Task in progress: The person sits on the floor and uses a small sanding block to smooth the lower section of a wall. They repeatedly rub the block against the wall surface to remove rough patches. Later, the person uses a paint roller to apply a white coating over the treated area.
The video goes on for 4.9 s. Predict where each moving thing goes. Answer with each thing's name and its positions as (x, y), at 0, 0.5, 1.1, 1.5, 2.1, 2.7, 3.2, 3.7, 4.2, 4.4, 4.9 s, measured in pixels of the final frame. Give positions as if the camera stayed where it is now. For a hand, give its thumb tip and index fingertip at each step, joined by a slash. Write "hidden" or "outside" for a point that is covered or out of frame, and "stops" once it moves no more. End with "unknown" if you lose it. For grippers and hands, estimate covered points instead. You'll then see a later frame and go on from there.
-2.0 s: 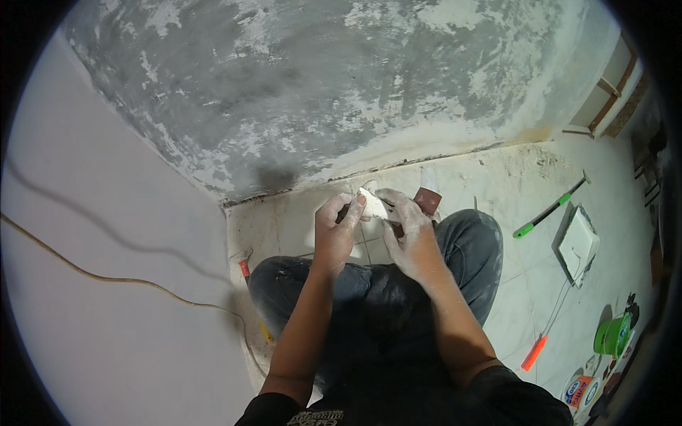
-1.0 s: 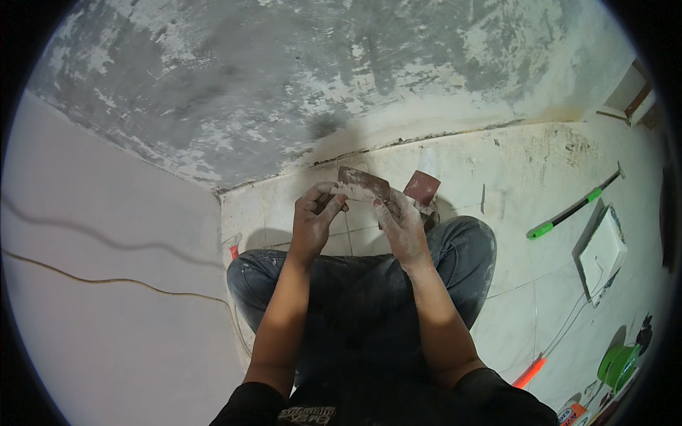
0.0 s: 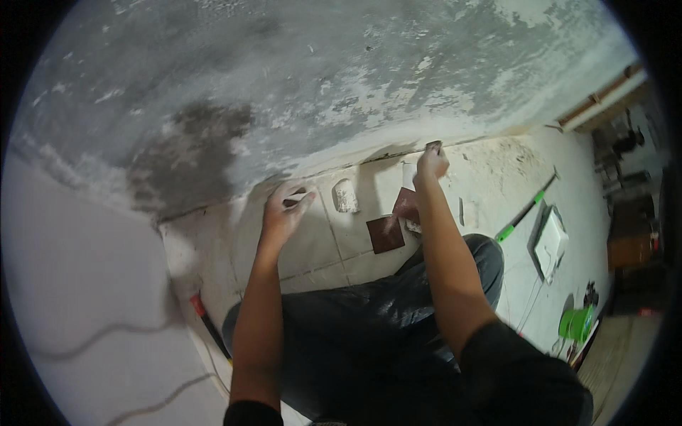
dust-coated brown sandpaper piece: (434, 147) (441, 134) (444, 121) (439, 128) (374, 156) (406, 148) (356, 164) (385, 152) (294, 180) (293, 179) (299, 182)
left hand: (314, 196)/(307, 185) (290, 197)/(290, 192) (275, 196)/(283, 193) (268, 198)/(276, 194) (261, 185)/(273, 181) (255, 183)/(270, 177) (258, 177)/(274, 169) (244, 187)/(257, 178) (274, 178)/(273, 179) (290, 182)/(288, 179) (302, 183)/(303, 181)
right hand: (433, 148)/(427, 146) (416, 120)/(435, 120) (397, 139)/(423, 126) (400, 141)/(422, 134) (357, 163)/(374, 155) (359, 159)/(375, 151) (341, 165)/(356, 157) (343, 163)/(363, 153) (303, 169)/(320, 168) (306, 184)/(315, 176) (309, 199)/(308, 183)

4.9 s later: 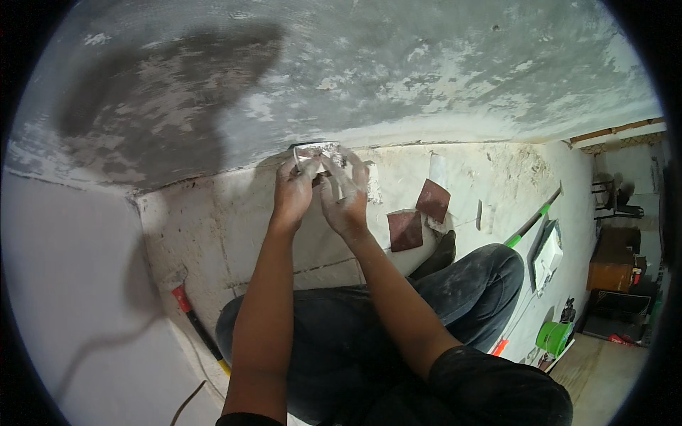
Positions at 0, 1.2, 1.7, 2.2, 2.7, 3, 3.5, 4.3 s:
dust-coated brown sandpaper piece: (317, 158) (338, 148) (359, 140) (369, 139) (356, 141) (333, 140) (327, 138) (395, 136)
left hand: (321, 159)/(320, 156) (320, 141)/(334, 136) (335, 135)/(347, 136) (345, 133)/(359, 134) (347, 140)/(351, 132) (316, 139)/(312, 138) (335, 132)/(326, 131) (399, 135)/(389, 135)
right hand: (327, 181)/(329, 161) (352, 139)/(347, 146) (373, 136)/(367, 136) (384, 134)/(378, 133) (454, 128)/(449, 127) (460, 154)/(457, 155) (486, 164)/(479, 163) (518, 188)/(512, 186)

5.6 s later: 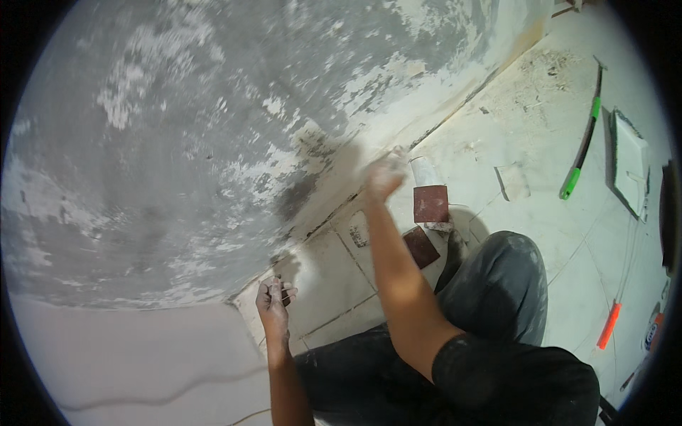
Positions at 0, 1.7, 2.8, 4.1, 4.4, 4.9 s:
dust-coated brown sandpaper piece: (396, 158) (398, 132) (407, 128) (410, 132) (341, 186) (368, 169)
left hand: (277, 279)/(282, 276) (279, 258)/(294, 252) (276, 256)/(294, 249) (279, 258)/(296, 250) (265, 265)/(280, 255) (252, 277)/(267, 264)
right hand: (393, 156)/(400, 147) (387, 132)/(394, 132) (403, 121)/(400, 121) (401, 126)/(410, 123) (339, 176)/(354, 161) (356, 173)/(368, 161)

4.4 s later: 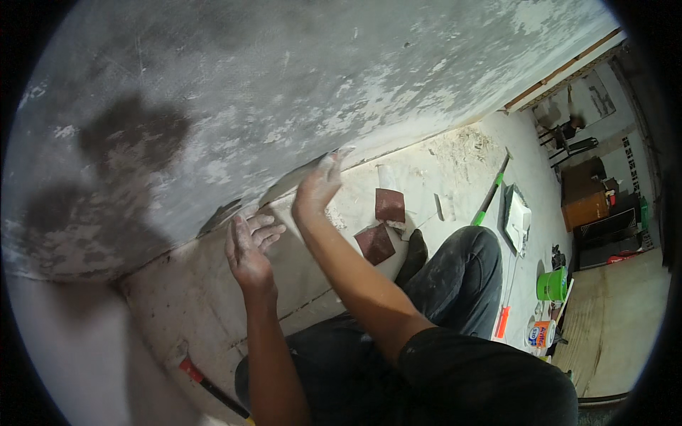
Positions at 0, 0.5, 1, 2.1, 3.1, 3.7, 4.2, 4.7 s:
dust-coated brown sandpaper piece: (336, 159) (362, 155) (373, 151) (385, 153) (373, 156) (305, 243) (329, 254) (371, 262)
left hand: (238, 220)/(256, 212) (211, 235)/(232, 220) (236, 222)/(258, 211) (238, 224)/(262, 214) (242, 224)/(269, 212) (303, 230)/(301, 223) (329, 245)/(327, 244) (370, 264)/(350, 244)
right hand: (347, 148)/(360, 141) (353, 154)/(360, 148) (363, 148)/(370, 150) (390, 146)/(387, 144) (367, 154)/(362, 152) (331, 232)/(318, 235) (351, 247)/(347, 250) (380, 276)/(372, 245)

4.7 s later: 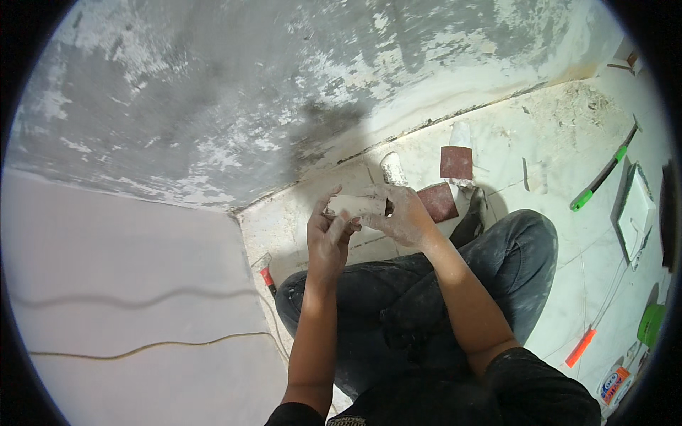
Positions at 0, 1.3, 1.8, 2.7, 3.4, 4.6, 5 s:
dust-coated brown sandpaper piece: (357, 206) (359, 153) (343, 172) (431, 196) (437, 209) (407, 233) (401, 203)
left hand: (343, 204)/(344, 190) (360, 143)/(356, 170) (337, 158)/(349, 166) (428, 171)/(453, 167) (430, 182)/(425, 173) (392, 224)/(391, 204) (384, 210)/(380, 209)
right hand: (363, 219)/(365, 192) (441, 189)/(435, 157) (516, 155)/(540, 128) (470, 181)/(465, 148) (472, 177)/(470, 167) (429, 227)/(418, 225) (438, 186)/(436, 189)

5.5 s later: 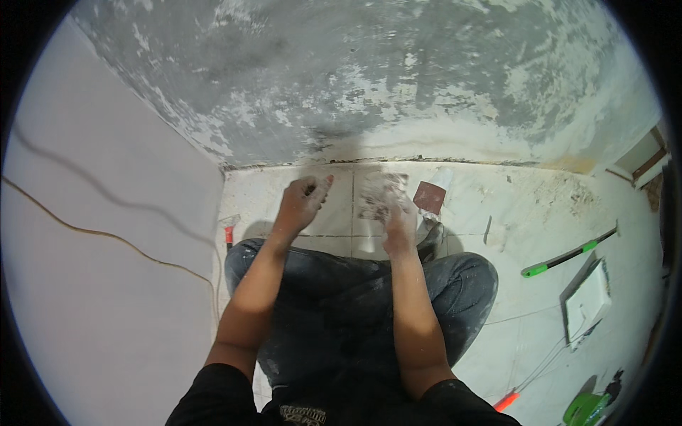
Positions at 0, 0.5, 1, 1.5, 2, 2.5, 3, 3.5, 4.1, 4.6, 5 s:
dust-coated brown sandpaper piece: (382, 196) (399, 155) (404, 168) (329, 180) (421, 158) (339, 169) (318, 189) (328, 209) (327, 207) (329, 198) (327, 192)
left hand: (332, 179)/(323, 198) (292, 152)/(295, 166) (278, 140)/(284, 151) (272, 141)/(279, 149) (268, 140)/(273, 146) (272, 143)/(278, 148) (328, 193)/(332, 190) (333, 209)/(335, 203) (336, 206)/(338, 201) (334, 195)/(336, 194) (332, 183)/(332, 188)
right hand: (390, 197)/(389, 190) (394, 146)/(400, 143) (382, 164)/(388, 162) (338, 167)/(342, 163) (416, 154)/(424, 146) (344, 177)/(341, 167) (328, 183)/(328, 174) (298, 144)/(258, 171) (358, 149)/(286, 180) (299, 149)/(283, 167) (359, 107)/(307, 128)

